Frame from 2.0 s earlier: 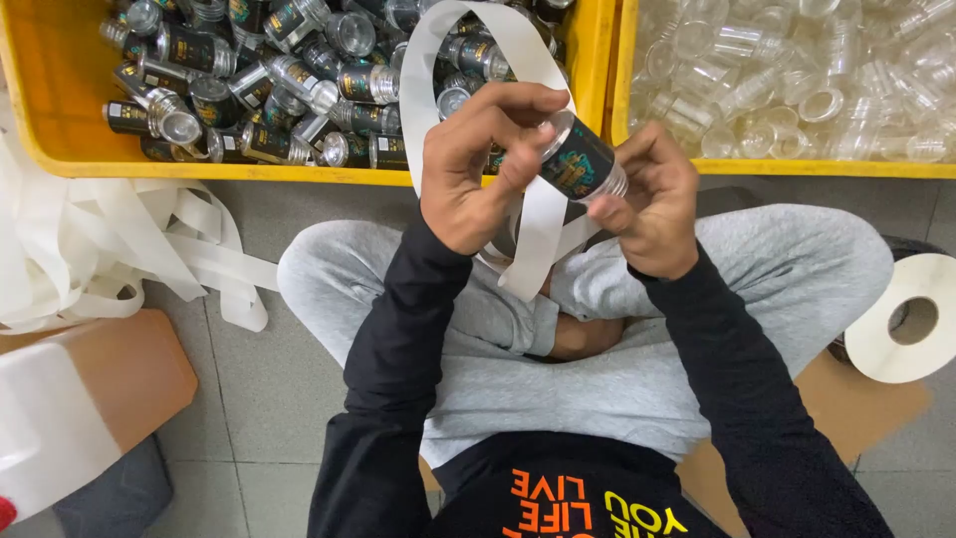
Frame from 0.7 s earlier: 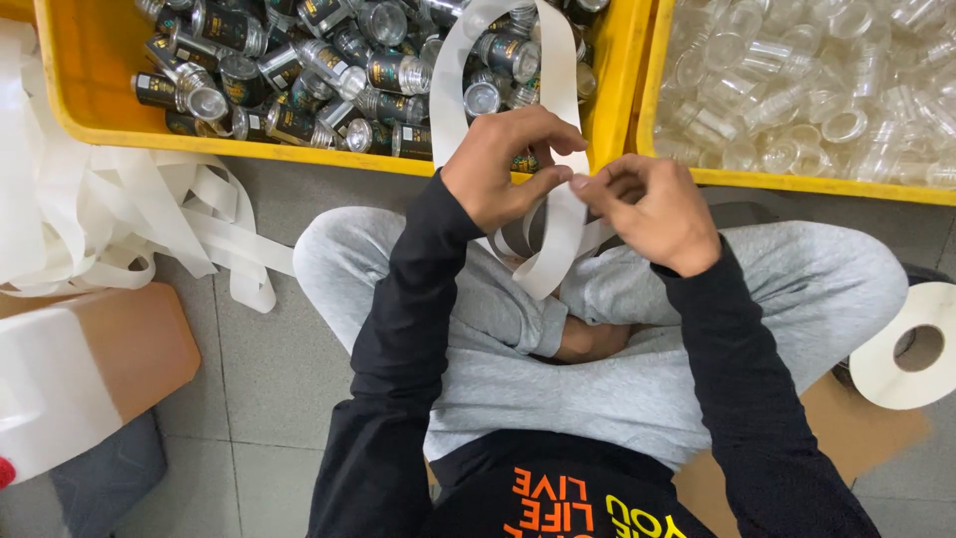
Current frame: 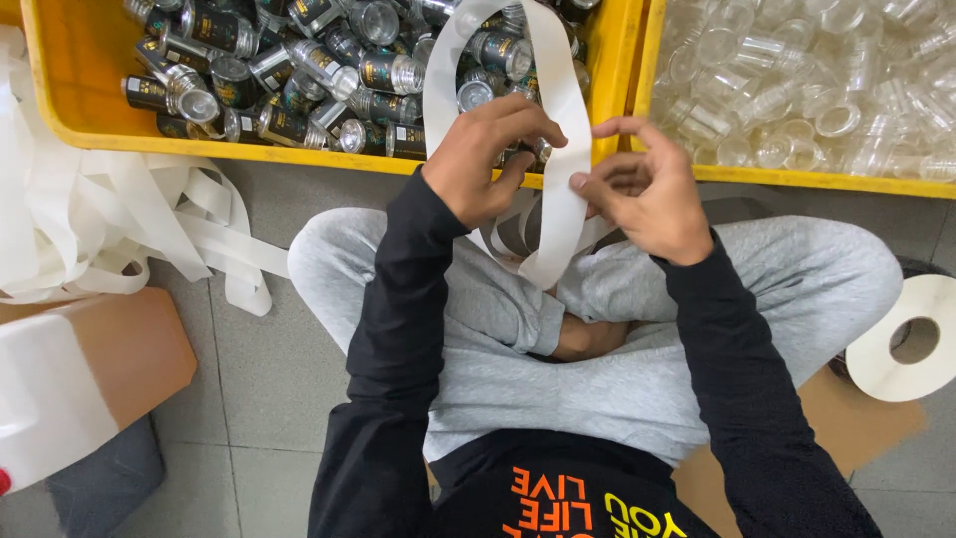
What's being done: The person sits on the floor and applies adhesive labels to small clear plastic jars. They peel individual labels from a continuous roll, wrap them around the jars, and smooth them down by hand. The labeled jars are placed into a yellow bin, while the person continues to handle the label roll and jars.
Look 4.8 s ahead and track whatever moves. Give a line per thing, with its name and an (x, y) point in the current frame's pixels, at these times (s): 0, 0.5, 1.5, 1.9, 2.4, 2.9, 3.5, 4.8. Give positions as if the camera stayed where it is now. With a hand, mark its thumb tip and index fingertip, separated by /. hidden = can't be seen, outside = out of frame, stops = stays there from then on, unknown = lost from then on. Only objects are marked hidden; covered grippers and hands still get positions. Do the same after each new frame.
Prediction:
white backing strip with black labels: (568, 167) (671, 134) (491, 96) (563, 81) (527, 90) (538, 88) (602, 98) (745, 215)
black adhesive label: hidden hidden (581, 136) (689, 99) (610, 115) (625, 101) (657, 99) hidden
left hand: (517, 162)/(552, 148) (605, 217)/(608, 119) (353, 74)/(360, 39) (360, 66)/(371, 24) (322, 67)/(361, 30) (247, 74)/(275, 9) (248, 43)/outside (644, 142)/(633, 164)
right hand: (577, 189)/(596, 134) (704, 134)/(759, 93) (616, 169)/(617, 143) (766, 122)/(783, 82) (719, 195)/(718, 101) (910, 99)/(903, 80) outside (824, 292)/(945, 199)

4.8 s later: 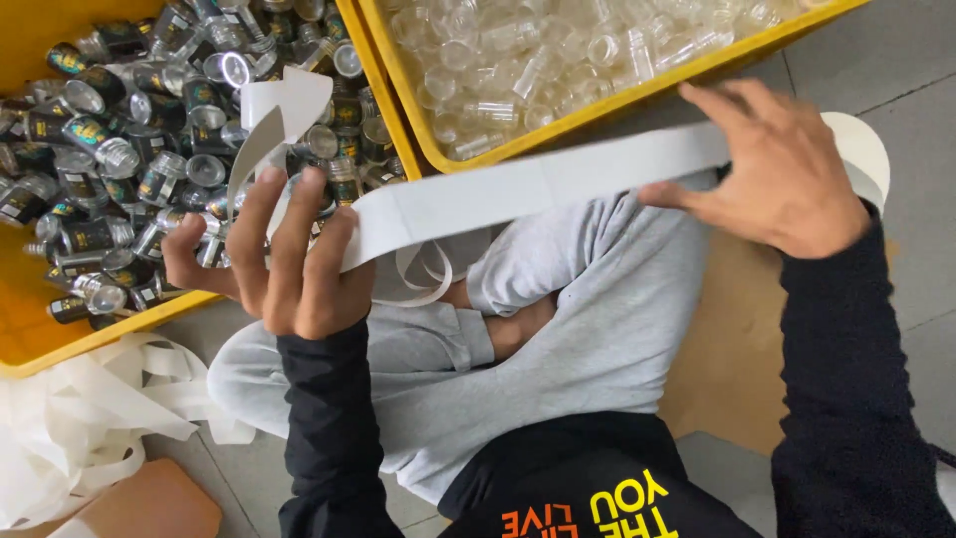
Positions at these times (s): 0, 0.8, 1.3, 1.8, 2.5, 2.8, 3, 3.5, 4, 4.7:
white backing strip with black labels: (493, 194) (455, 187) (435, 207) (398, 169) (342, 170) (359, 199) (229, 299) (238, 313) (274, 298) (296, 280)
black adhesive label: hidden hidden (327, 217) (269, 158) (302, 153) (244, 234) (283, 254) (331, 278) (349, 268) (368, 269)
left hand: (370, 183)/(358, 208) (357, 240)/(347, 173) (302, 237)/(301, 208) (258, 170)/(219, 156) (170, 186)/(81, 182) (208, 226)/(137, 198) (262, 229)/(181, 215) (318, 266)/(274, 265) (339, 280)/(313, 257) (353, 260)/(333, 244)
right hand: (646, 209)/(698, 83) (767, 138)/(766, 86) (861, 186)/(847, 68) (873, 230)/(890, 151) (772, 283)/(789, 249) (699, 311)/(705, 207) (618, 279)/(610, 162) (339, 275)/(316, 206) (369, 266)/(337, 228) (385, 270)/(377, 255)

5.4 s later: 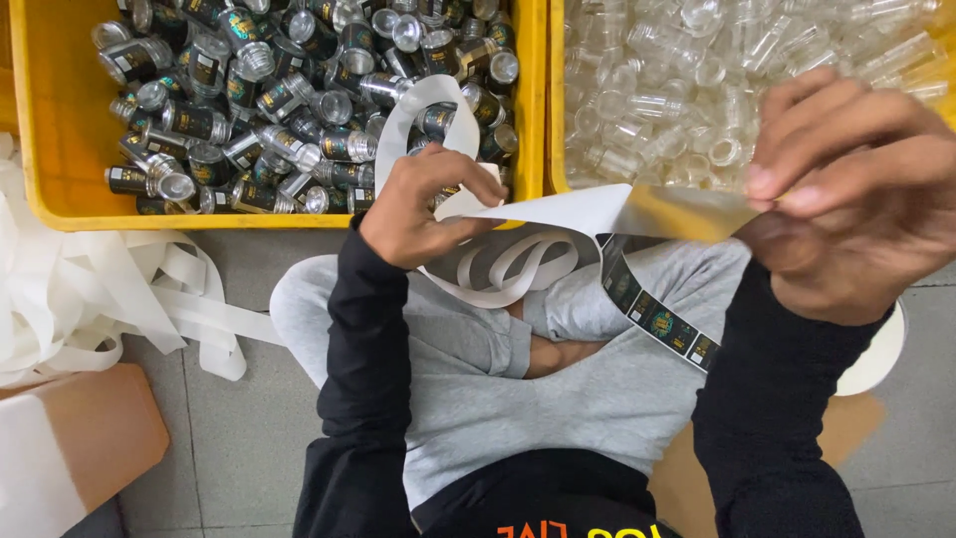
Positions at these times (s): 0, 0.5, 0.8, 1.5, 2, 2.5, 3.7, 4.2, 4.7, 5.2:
white backing strip with black labels: (553, 212) (531, 270) (510, 266) stops
black adhesive label: (690, 212) (773, 110) (618, 138) (537, 166) (502, 164) (467, 152) (458, 162) (540, 191) (603, 161) (547, 188)
small clear plastic jar: hidden hidden hidden hidden hidden hidden (682, 155) (578, 171) (617, 174) (573, 200)
left hand: (490, 228)/(488, 209) (472, 297)/(474, 244) (556, 220)/(517, 164) (547, 200)/(523, 166) (510, 202)/(482, 170) (485, 191)/(445, 150) (460, 185)/(420, 139) (539, 234)/(523, 181) (483, 213)/(465, 165) (551, 232)/(531, 151)
right hand: (733, 232)/(810, 195) (859, 129)/(911, 94) (667, 149)/(722, 93) (550, 196)/(589, 147) (550, 227)/(563, 178) (594, 187)/(595, 159) (668, 152)/(672, 119) (578, 209)/(601, 142) (609, 194)/(570, 185) (547, 236)/(553, 188)

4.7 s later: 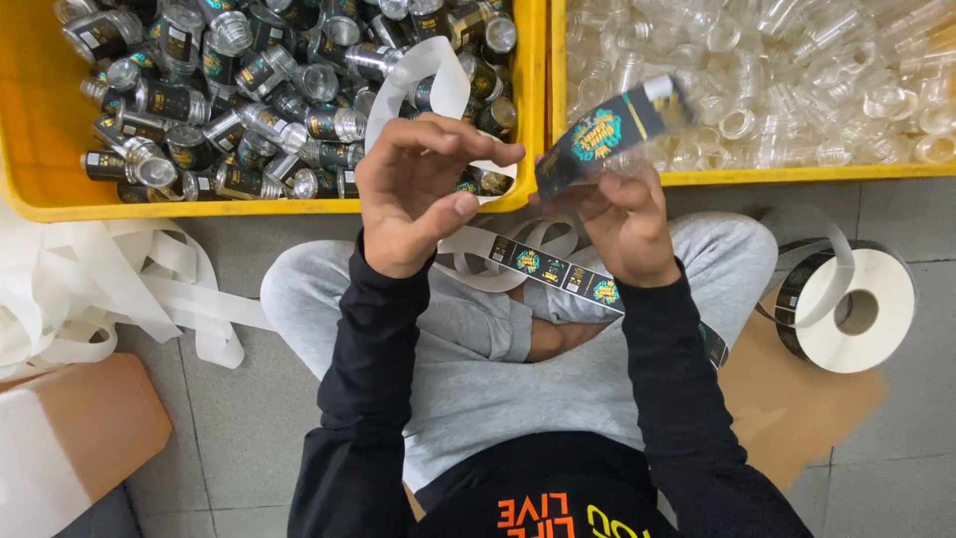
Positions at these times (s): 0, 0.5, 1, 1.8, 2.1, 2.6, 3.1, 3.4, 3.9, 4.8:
black adhesive label: (605, 138) (544, 168) (508, 167) (478, 180) (533, 180) (517, 182) (511, 176) (512, 178) (514, 177) (524, 183)
small clear plastic jar: (620, 152) (572, 180) (577, 181) (608, 171) (613, 160) (646, 149) (642, 175) (646, 183) (664, 171) (617, 190)
left hand: (475, 199)/(453, 147) (549, 217)/(526, 129) (505, 193)/(480, 112) (475, 200)/(448, 116) (531, 239)/(524, 159) (518, 220)/(509, 143) (514, 209)/(501, 134) (517, 213)/(502, 135) (517, 213)/(505, 135) (524, 218)/(514, 136)
right hand: (611, 174)/(569, 165) (544, 220)/(550, 167) (577, 216)/(569, 152) (585, 200)/(617, 139) (615, 182)/(619, 118) (649, 185)/(671, 107) (598, 193)/(640, 169) (603, 193)/(643, 173) (624, 193)/(690, 156) (586, 208)/(611, 164)

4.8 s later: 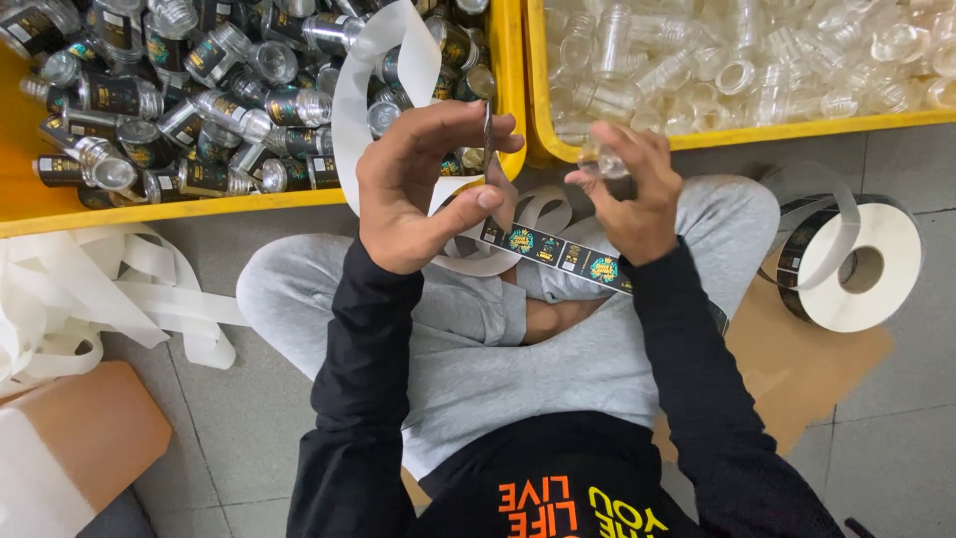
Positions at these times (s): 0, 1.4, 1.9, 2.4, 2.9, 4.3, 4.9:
black adhesive label: (494, 164) (528, 173) (543, 187) (555, 193) (544, 197) (524, 170) (550, 188)
small clear plastic jar: (606, 157) (587, 129) (606, 144) (593, 138) (586, 166) (592, 151) (598, 159)
left hand: (500, 203)/(477, 111) (528, 233)/(523, 152) (546, 232)/(542, 173) (555, 242)/(555, 180) (540, 254)/(542, 189) (539, 228)/(522, 132) (552, 241)/(541, 171)
right hand: (574, 177)/(598, 128) (613, 167)/(625, 113) (623, 200)/(654, 140) (642, 165)/(624, 97) (592, 236)/(635, 134) (575, 176)/(600, 110) (616, 235)/(636, 111)

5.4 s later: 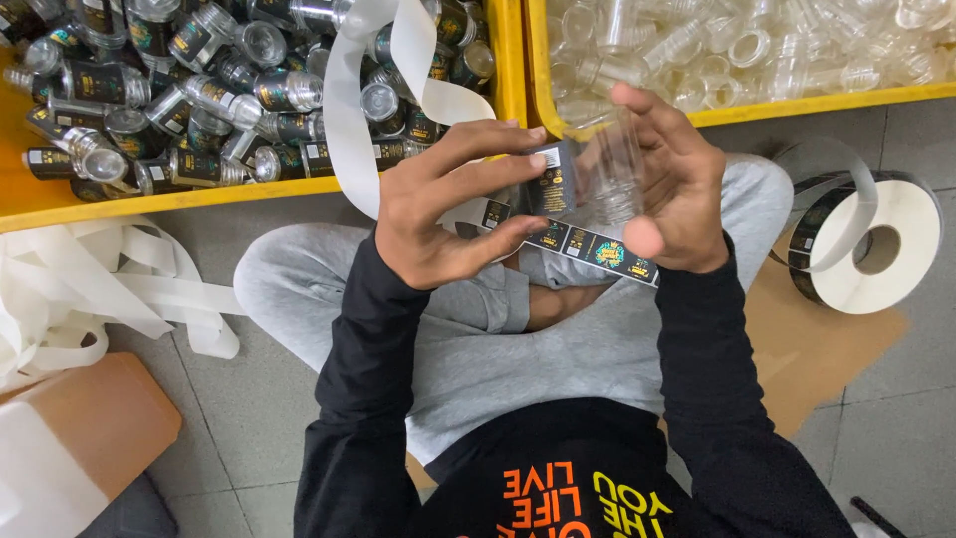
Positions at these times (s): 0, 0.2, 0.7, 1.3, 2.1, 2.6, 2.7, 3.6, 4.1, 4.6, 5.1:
black adhesive label: (547, 179) (547, 181) (543, 177) (544, 176) (542, 178) (538, 175) (539, 175) (530, 165) (541, 189) (550, 196) (551, 197)
small clear plastic jar: (609, 172) (608, 171) (612, 154) (615, 149) (615, 154) (629, 119) (635, 120) (628, 148) (607, 182) (597, 187) (594, 187)
left hand: (543, 230)/(540, 166) (546, 229)/(547, 174) (544, 219)/(542, 167) (545, 214)/(543, 165) (542, 216)/(546, 171) (539, 214)/(540, 161) (539, 216)/(539, 163) (532, 218)/(523, 148) (537, 235)/(546, 194) (543, 236)/(562, 203) (544, 237)/(562, 208)
right hand: (630, 251)/(622, 91) (623, 245)/(625, 90) (616, 206)/(636, 88) (596, 200)/(644, 110) (610, 202)/(646, 137) (607, 152)/(665, 82) (619, 147)/(665, 66) (645, 166)/(656, 61) (627, 227)/(630, 117) (593, 269)/(624, 124) (590, 267)/(619, 125)

